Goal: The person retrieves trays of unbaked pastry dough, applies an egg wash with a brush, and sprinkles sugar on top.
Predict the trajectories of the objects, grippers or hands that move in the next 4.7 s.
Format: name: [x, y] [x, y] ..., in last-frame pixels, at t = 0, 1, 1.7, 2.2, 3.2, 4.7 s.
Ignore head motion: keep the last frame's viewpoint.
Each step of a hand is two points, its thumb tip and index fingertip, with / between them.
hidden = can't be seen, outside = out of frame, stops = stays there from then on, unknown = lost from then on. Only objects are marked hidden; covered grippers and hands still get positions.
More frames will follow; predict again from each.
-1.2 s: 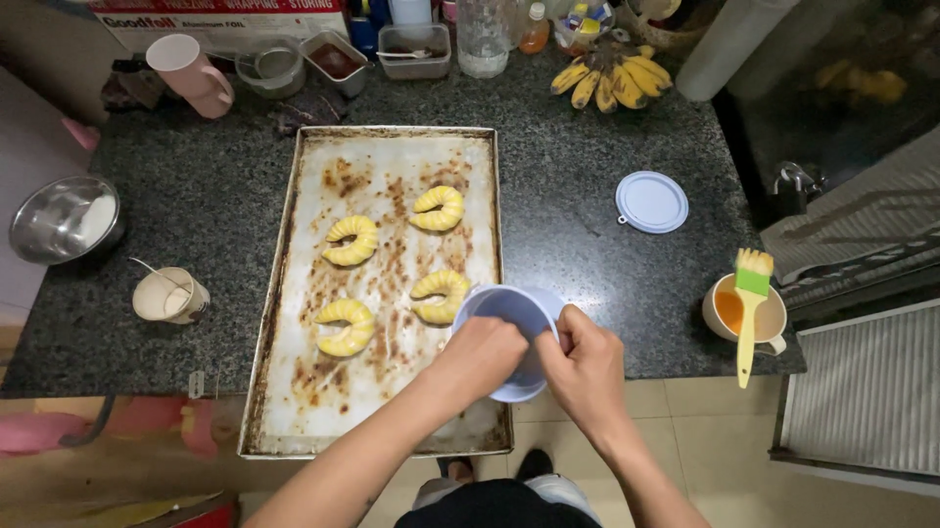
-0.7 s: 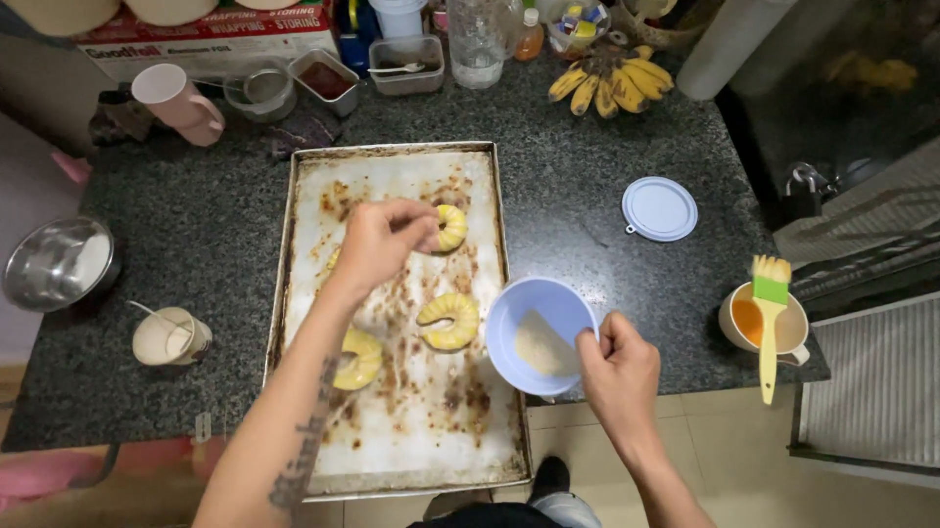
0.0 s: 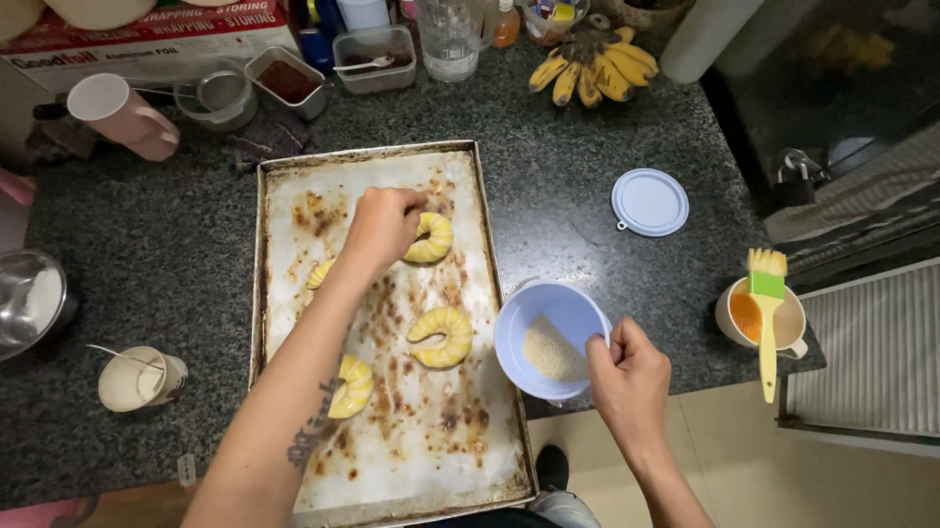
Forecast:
light blue plastic sugar container: [552, 340] [487, 335] [529, 329] [537, 329] [525, 361] [673, 180]
left hand: [411, 215]/[423, 200] [486, 338]/[488, 348] [396, 196]/[405, 187] [416, 219]/[436, 207] [534, 369]/[546, 357] [319, 471]/[297, 449]
right hand: [600, 342]/[614, 369] [527, 330]/[549, 352] [582, 332]/[596, 357] [587, 332]/[602, 359] [571, 354]/[586, 373] [649, 251]/[625, 264]

